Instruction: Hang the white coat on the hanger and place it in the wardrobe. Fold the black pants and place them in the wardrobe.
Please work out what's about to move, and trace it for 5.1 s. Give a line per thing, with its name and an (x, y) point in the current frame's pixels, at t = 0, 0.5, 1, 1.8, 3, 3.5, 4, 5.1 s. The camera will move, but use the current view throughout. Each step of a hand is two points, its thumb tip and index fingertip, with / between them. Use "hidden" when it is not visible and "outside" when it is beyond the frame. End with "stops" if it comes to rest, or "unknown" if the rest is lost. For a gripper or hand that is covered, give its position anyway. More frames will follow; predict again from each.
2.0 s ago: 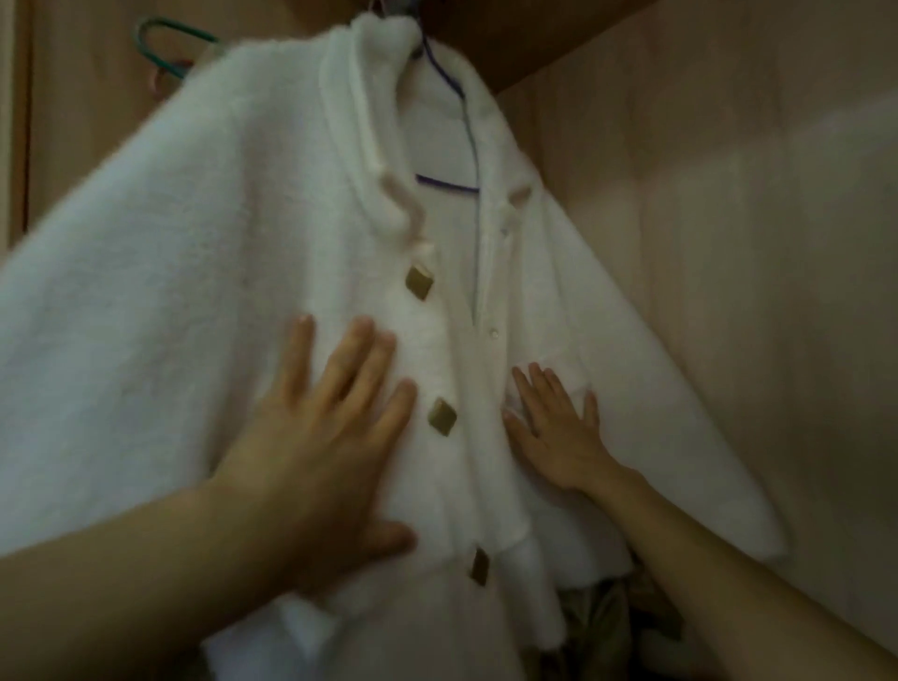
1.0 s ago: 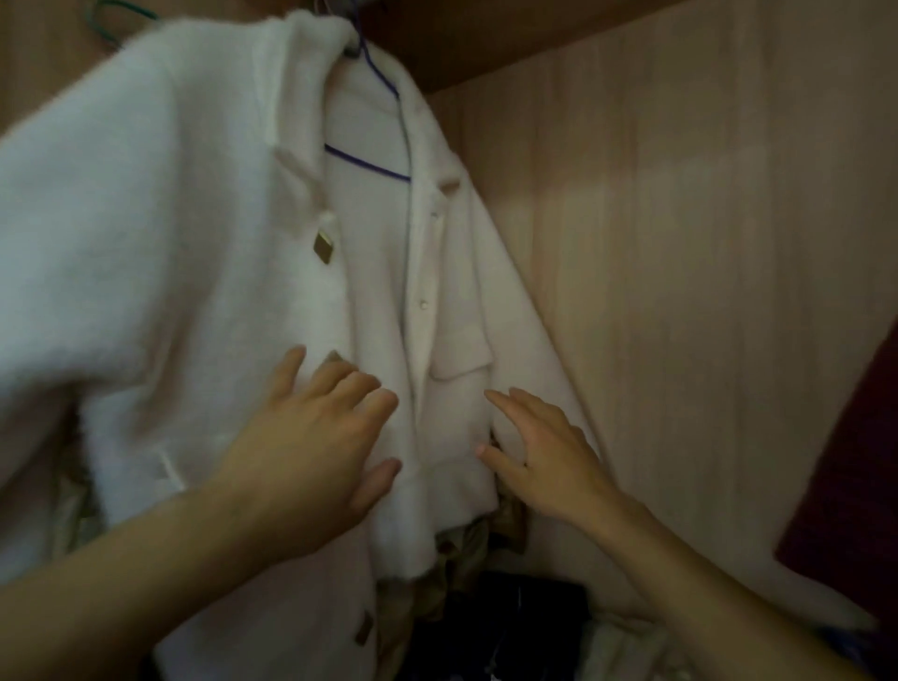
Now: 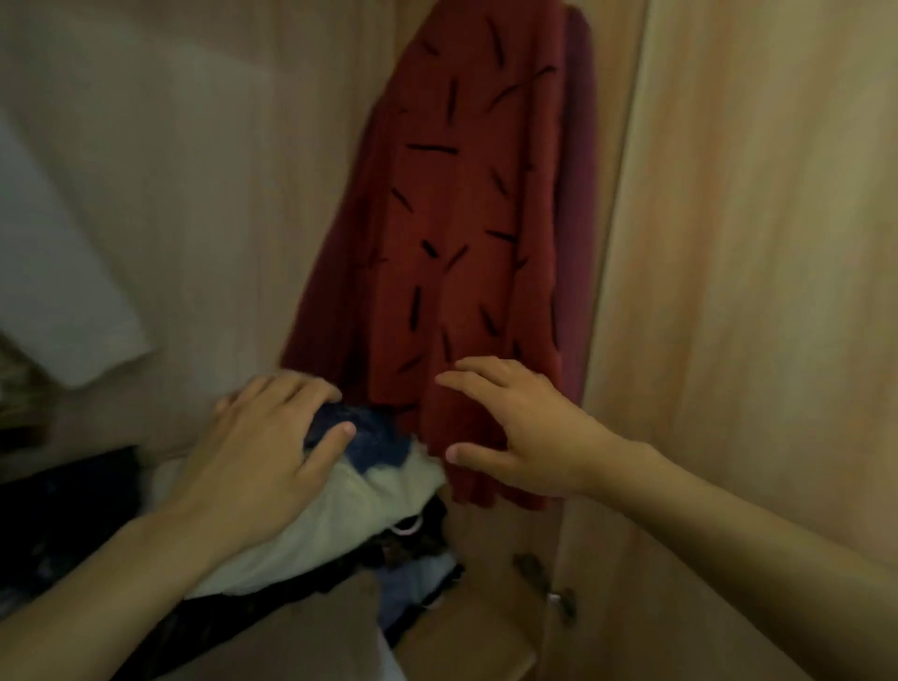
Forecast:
left hand: (350, 423)/(340, 415) outside/(847, 504) unknown
right hand: (446, 448)/(436, 367) outside unknown

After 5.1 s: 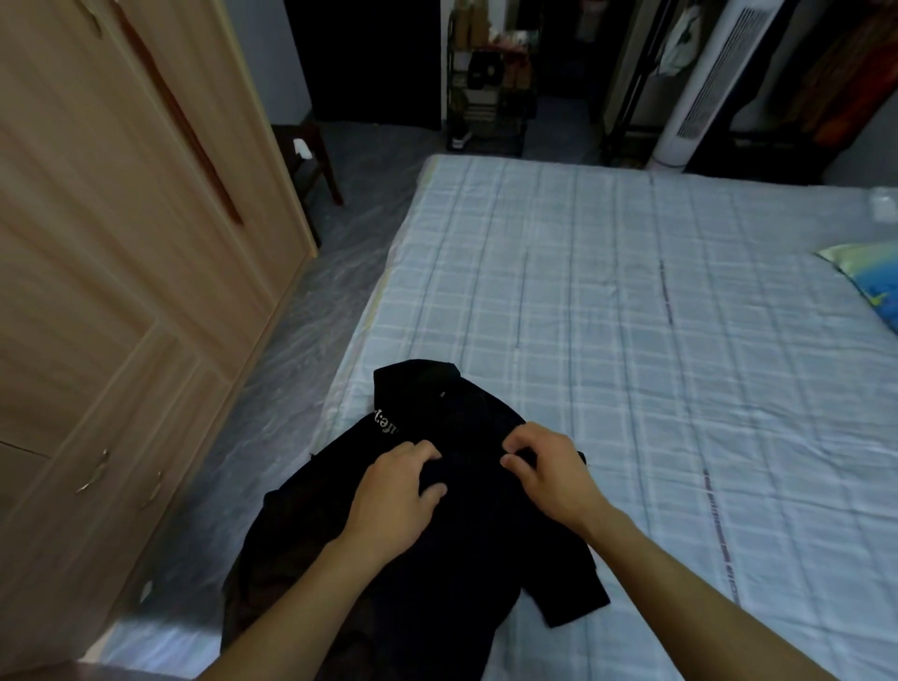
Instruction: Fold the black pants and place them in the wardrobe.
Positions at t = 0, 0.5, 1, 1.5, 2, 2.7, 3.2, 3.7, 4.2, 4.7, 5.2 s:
black pants: (484, 513) (535, 563) (538, 587) (588, 577) (605, 607) outside outside hidden hidden hidden hidden
left hand: (448, 485)/(444, 461) (545, 552)/(554, 515) (590, 574)/(589, 521) (551, 607)/(565, 573) (510, 624)/(526, 631) outside unknown
right hand: (505, 456)/(506, 457) (635, 554)/(630, 558) (594, 581)/(610, 580) (803, 555)/(844, 569) outside outside unknown

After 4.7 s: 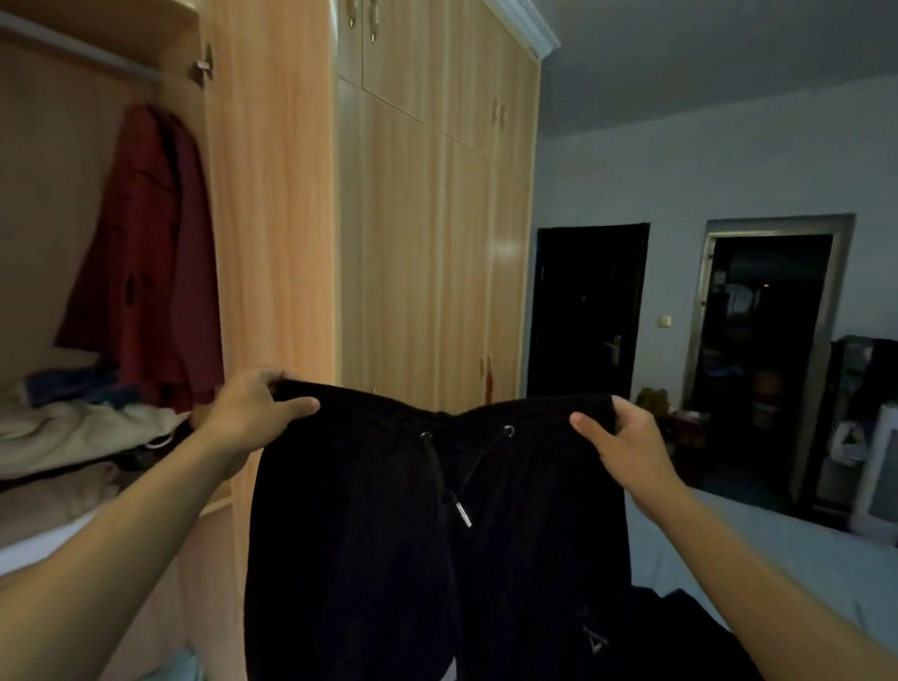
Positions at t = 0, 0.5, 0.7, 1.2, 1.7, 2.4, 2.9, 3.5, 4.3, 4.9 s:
black pants: (442, 562) outside outside outside outside outside outside outside outside outside
left hand: (313, 404)/(310, 401) (341, 532)/(332, 532) (383, 526)/(371, 523) (381, 509)/(413, 514) (336, 559)/(321, 475) (608, 514)/(586, 481) outside outside outside outside
right hand: (575, 415)/(574, 408) (466, 513)/(467, 507) (429, 511)/(430, 509) (396, 545)/(408, 513) (423, 509)/(417, 492) (698, 586)/(730, 539) outside outside outside outside

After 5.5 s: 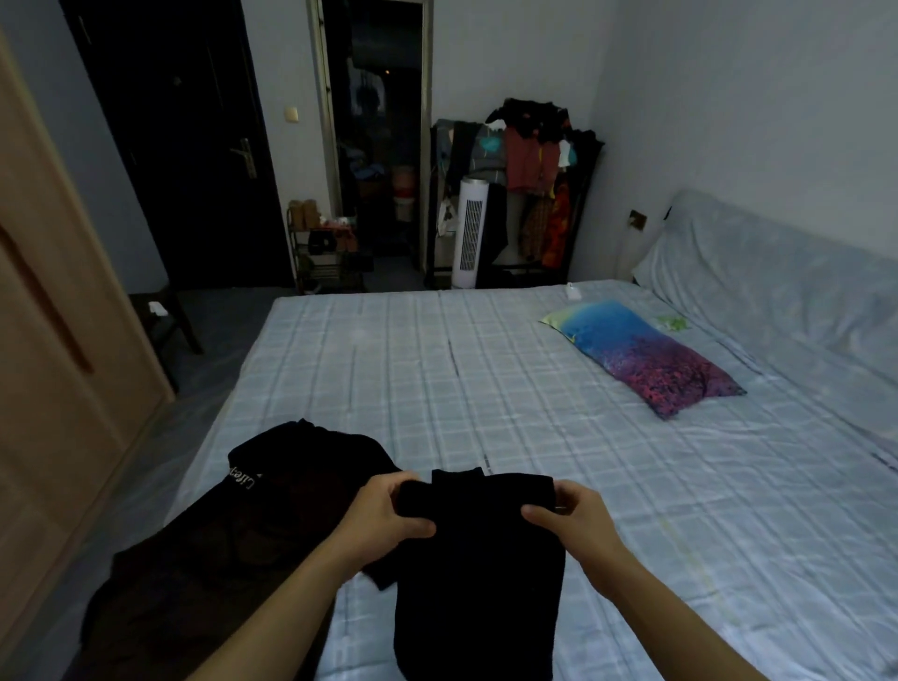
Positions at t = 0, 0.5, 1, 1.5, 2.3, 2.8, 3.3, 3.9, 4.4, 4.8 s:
black pants: (480, 583) (467, 522) (470, 502) (471, 518) (467, 556) (464, 558) (463, 512) (466, 480) (459, 488) (457, 502)
left hand: (433, 531)/(427, 506) (435, 479)/(430, 459) (442, 453)/(435, 441) (427, 462)/(421, 457) (439, 651)/(445, 617) outside/(441, 663) (431, 543)/(437, 532) (425, 453)/(429, 448) (439, 473)/(435, 464) (445, 491)/(437, 477)
right hand: (524, 513)/(526, 497) (506, 470)/(511, 464) (500, 450)/(505, 443) (507, 458)/(512, 455) (521, 627)/(513, 611) outside/(503, 661) (510, 544)/(504, 535) (489, 450)/(484, 445) (468, 481)/(470, 465) (460, 504)/(464, 480)

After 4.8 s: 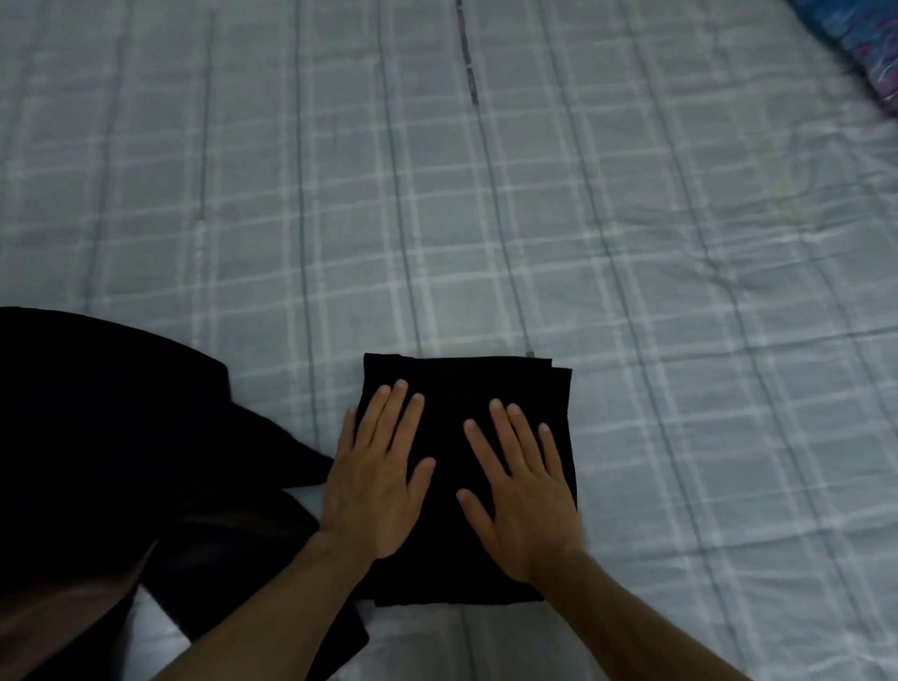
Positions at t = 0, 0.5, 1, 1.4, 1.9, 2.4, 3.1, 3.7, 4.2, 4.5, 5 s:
black pants: (456, 477) (460, 485) (460, 491) (461, 477) outside hidden hidden hidden hidden hidden hidden
left hand: (428, 456)/(413, 403) (439, 499)/(427, 433) (438, 635)/(442, 525) (402, 630)/(421, 551) outside unknown
right hand: (464, 487)/(477, 421) (476, 508)/(486, 441) (495, 619)/(509, 518) (530, 595)/(524, 525) outside/(595, 660) unknown

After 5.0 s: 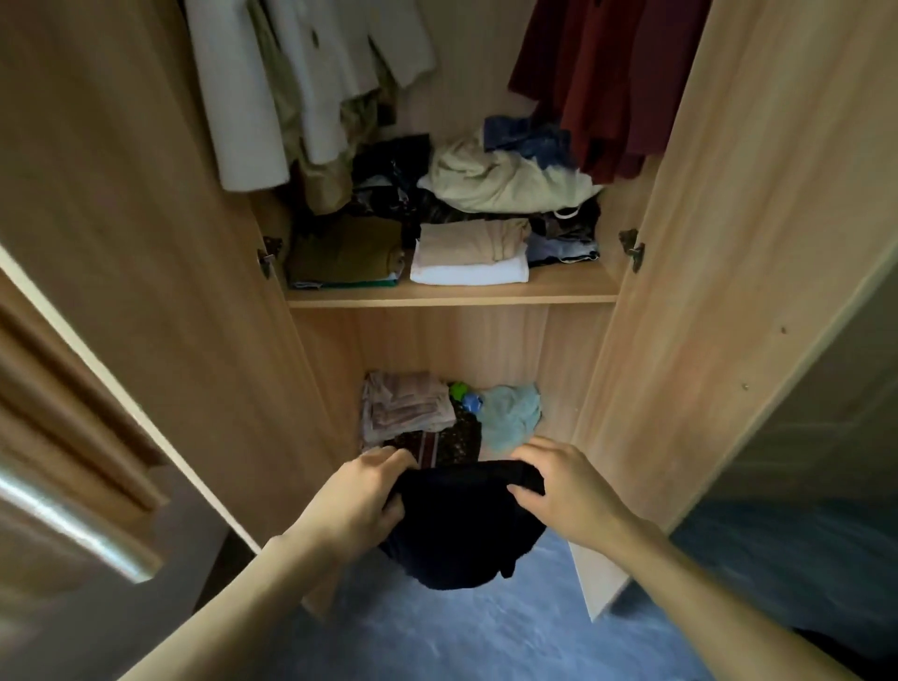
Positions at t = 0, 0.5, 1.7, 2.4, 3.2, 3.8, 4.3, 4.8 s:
black pants: (460, 522) (446, 435) (481, 453) (491, 451) (487, 452) (488, 455) (488, 459) (490, 441)
left hand: (392, 502)/(414, 475) (404, 421)/(413, 409) (461, 440)/(466, 433) (472, 424)/(473, 416) (482, 450)/(480, 439) (485, 458)/(480, 448) (488, 465)/(484, 456) (486, 449)/(482, 440)
right hand: (509, 486)/(508, 478) (478, 414)/(477, 405) (500, 440)/(501, 434) (509, 427)/(514, 415) (490, 452)/(497, 440) (492, 459)/(499, 446) (493, 467)/(499, 457) (504, 456)/(508, 440)

